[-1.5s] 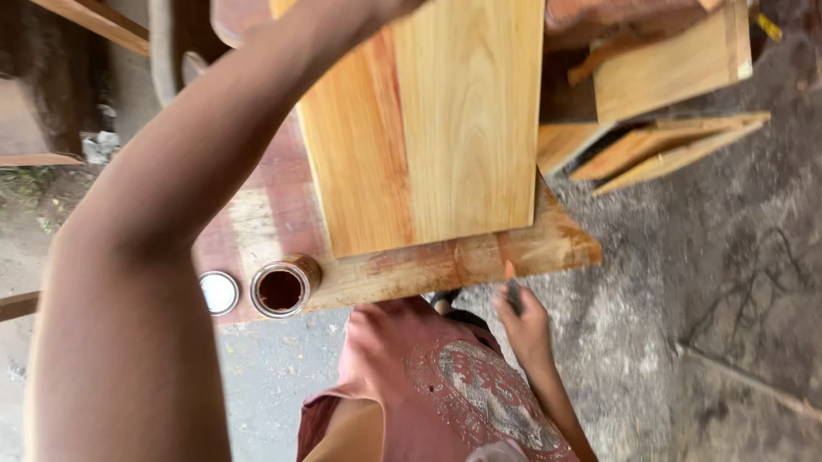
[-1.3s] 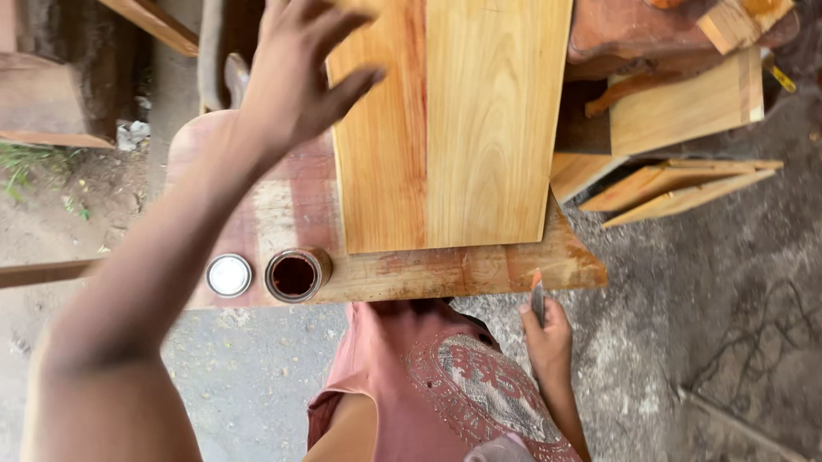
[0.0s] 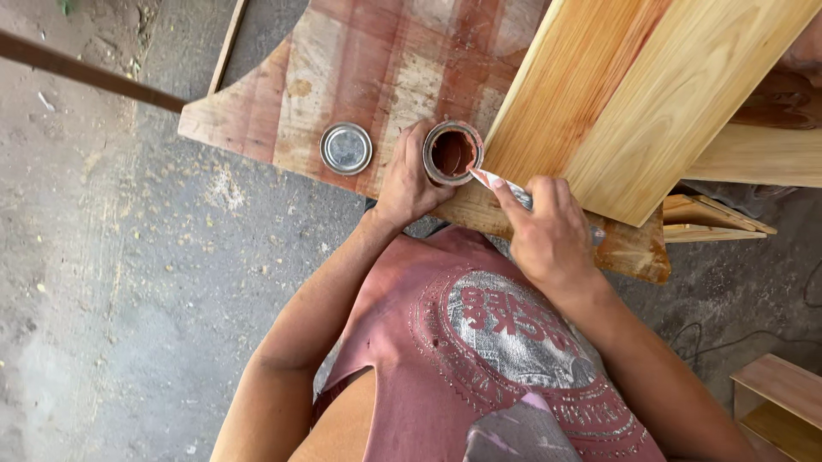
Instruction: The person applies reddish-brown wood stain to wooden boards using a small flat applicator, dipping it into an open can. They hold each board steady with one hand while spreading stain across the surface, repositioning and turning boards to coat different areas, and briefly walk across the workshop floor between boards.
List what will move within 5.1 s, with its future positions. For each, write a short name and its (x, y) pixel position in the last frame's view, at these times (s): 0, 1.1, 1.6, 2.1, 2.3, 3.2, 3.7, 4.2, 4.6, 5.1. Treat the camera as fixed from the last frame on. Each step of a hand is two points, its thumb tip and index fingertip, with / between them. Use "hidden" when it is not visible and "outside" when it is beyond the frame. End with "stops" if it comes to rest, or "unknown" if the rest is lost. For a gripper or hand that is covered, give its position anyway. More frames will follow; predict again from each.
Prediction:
small yellow-labelled stain can: (452, 153) (459, 153) (459, 171) (455, 141) (461, 146) (451, 145) (449, 142) stops
small flat knife applicator: (516, 194) (542, 134) (499, 196) (483, 146) (515, 162) (514, 162) (513, 176) (523, 194) (471, 146) (519, 196)
left hand: (451, 183)/(431, 122) (436, 190)/(469, 115) (447, 203)/(475, 143) (465, 164)/(439, 107) (468, 167)/(443, 110) (467, 173)/(437, 114) (462, 171)/(432, 109) (460, 167)/(430, 109) (458, 170)/(430, 110) (391, 184)/(354, 118)
right hand: (524, 215)/(497, 189) (503, 155)/(499, 127) (510, 204)/(507, 202) (498, 159)/(482, 139) (524, 186)/(498, 154) (526, 183)/(514, 158) (533, 194)/(512, 168) (527, 208)/(525, 177) (491, 176)/(487, 148) (523, 214)/(516, 200)

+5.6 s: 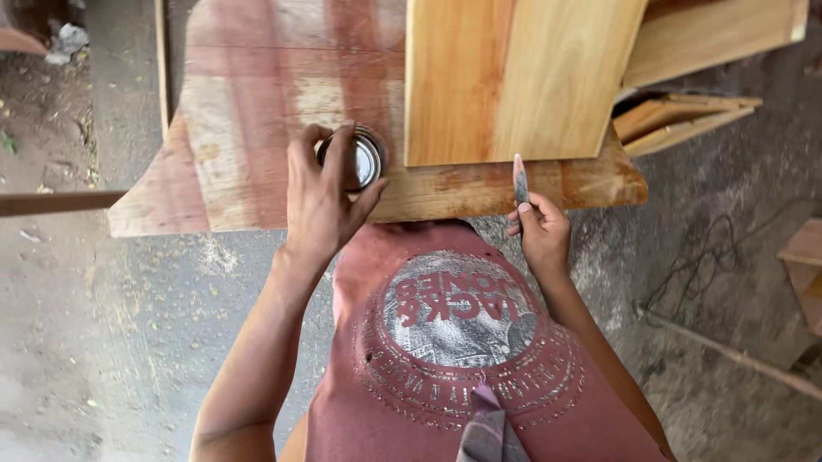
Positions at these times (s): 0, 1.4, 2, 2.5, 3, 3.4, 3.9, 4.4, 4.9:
round metal can lid: (353, 163) (332, 152) stops
small flat knife applicator: (520, 186) hidden (721, 45) outside (728, 127) (580, 161) (527, 198) (507, 192) (527, 193)
small wood scrap with orange paste: hidden hidden outside outside (730, 50) (529, 109) (427, 169) (429, 182) (411, 184)
left hand: (375, 186)/(341, 128) (419, 170)/(410, 173) (505, 189)/(490, 199) (466, 237)/(455, 221) (533, 191)/(515, 165) (526, 197)/(523, 175) (414, 246)/(411, 228) (412, 253)/(421, 231) (399, 263)/(400, 239)
right hand: (523, 203)/(519, 192) (539, 237)/(538, 235) (699, 37)/(684, 55) outside (686, 117)/(687, 119) (541, 178)/(533, 174) (536, 211)/(532, 186) (521, 205)/(513, 188) (543, 205)/(532, 193)

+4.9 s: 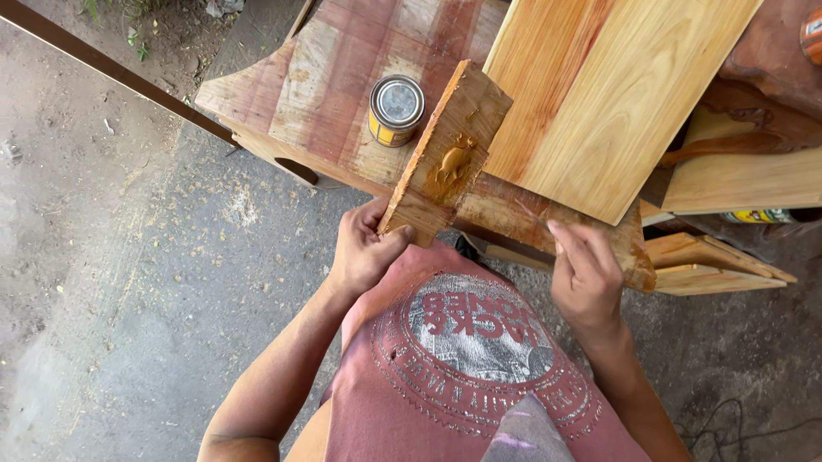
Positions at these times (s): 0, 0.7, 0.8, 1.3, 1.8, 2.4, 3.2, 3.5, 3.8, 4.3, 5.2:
small flat knife applicator: (542, 222) (533, 190) (535, 180) (587, 100) (588, 53) (595, 43) (575, 66) (573, 58) (568, 65) (582, 38) (574, 61)
small wood scrap with orange paste: (447, 155) (471, 164) (474, 164) (466, 172) (491, 170) (499, 165) stops
left hand: (406, 233)/(416, 216) (426, 237)/(433, 219) (429, 240)/(434, 223) (445, 239)/(442, 233) (468, 216)/(459, 225) (477, 201)/(472, 211) (477, 198)/(470, 207) (484, 196)/(475, 204) (481, 198)/(468, 209) (484, 197)/(472, 203) (480, 191)/(471, 202)
right hand: (553, 240)/(546, 221) (548, 196)/(542, 184) (554, 187)/(549, 175) (604, 116)/(598, 100) (604, 71)/(596, 53) (613, 55)/(603, 41) (596, 64)/(586, 54) (602, 57)/(588, 46) (599, 56)/(585, 48) (606, 34)/(592, 36) (603, 55)/(584, 49)

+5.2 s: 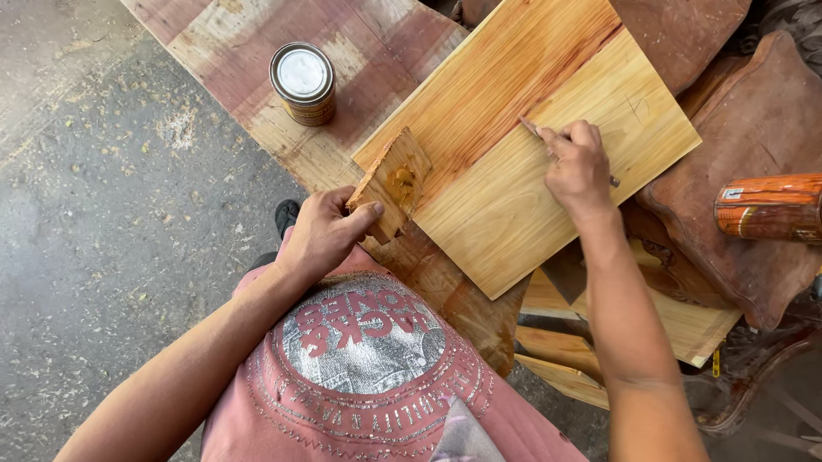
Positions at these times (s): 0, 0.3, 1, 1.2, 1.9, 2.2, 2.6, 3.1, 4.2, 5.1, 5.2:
small flat knife applicator: (536, 131) (530, 130) (558, 111) (505, 157) (408, 201) (528, 143) (612, 68) (598, 75) (566, 99) (603, 70) (594, 76)
small wood scrap with orange paste: (392, 185) (393, 182) (390, 182) (388, 181) (380, 182) (381, 172) (417, 150) stops
left hand: (374, 207)/(369, 215) (375, 201)/(368, 215) (366, 205)/(357, 216) (364, 201)/(362, 216) (348, 202)/(348, 209) (348, 193)/(354, 203) (394, 172)/(385, 192) (394, 156)/(386, 181) (397, 164)/(385, 182) stops
right hand: (562, 138)/(548, 124) (564, 132)/(549, 117) (564, 135)/(553, 117) (528, 163)/(515, 146) (421, 218)/(414, 200) (532, 162)/(532, 147) (608, 95)/(614, 73) (609, 103)/(610, 81) (574, 117)/(571, 106) (610, 92)/(611, 72) (599, 103)/(599, 86)

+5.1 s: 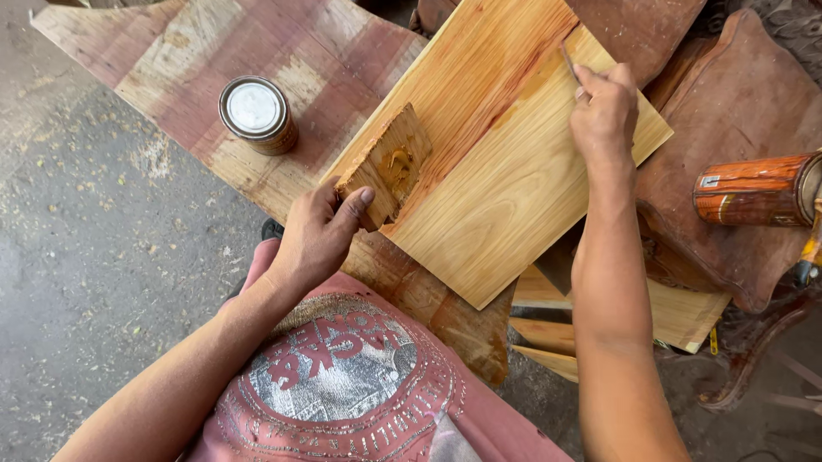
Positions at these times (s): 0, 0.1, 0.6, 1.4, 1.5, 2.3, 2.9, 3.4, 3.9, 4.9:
small flat knife applicator: (570, 64) (561, 71) (513, 131) (525, 92) (514, 107) (538, 88) (577, 45) (585, 50) (570, 60) (584, 46)
right hand: (579, 85)/(578, 65) (570, 98)/(568, 80) (545, 134)/(533, 119) (545, 102)/(539, 94) (539, 107)/(530, 101) (565, 87)/(560, 75) (584, 65)/(584, 44) (589, 67)/(594, 52) (587, 75)/(585, 52) (584, 64)/(579, 46)

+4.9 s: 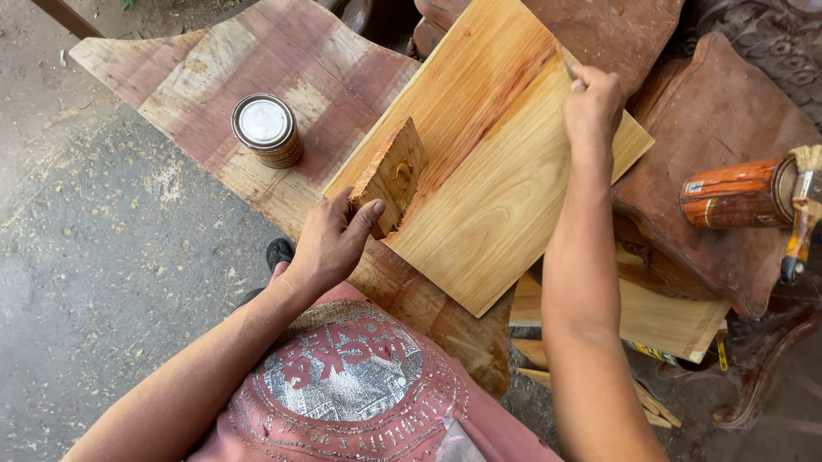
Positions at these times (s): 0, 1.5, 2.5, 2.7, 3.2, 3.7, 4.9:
small flat knife applicator: (569, 69) (574, 63) (534, 106) (544, 101) (530, 117) (483, 176) (526, 115)
right hand: (570, 85)/(565, 70) (580, 76)/(572, 60) (553, 116)/(545, 99) (549, 119)/(540, 102) (534, 141)/(530, 134) (515, 172)/(505, 163) (538, 131)/(531, 112)

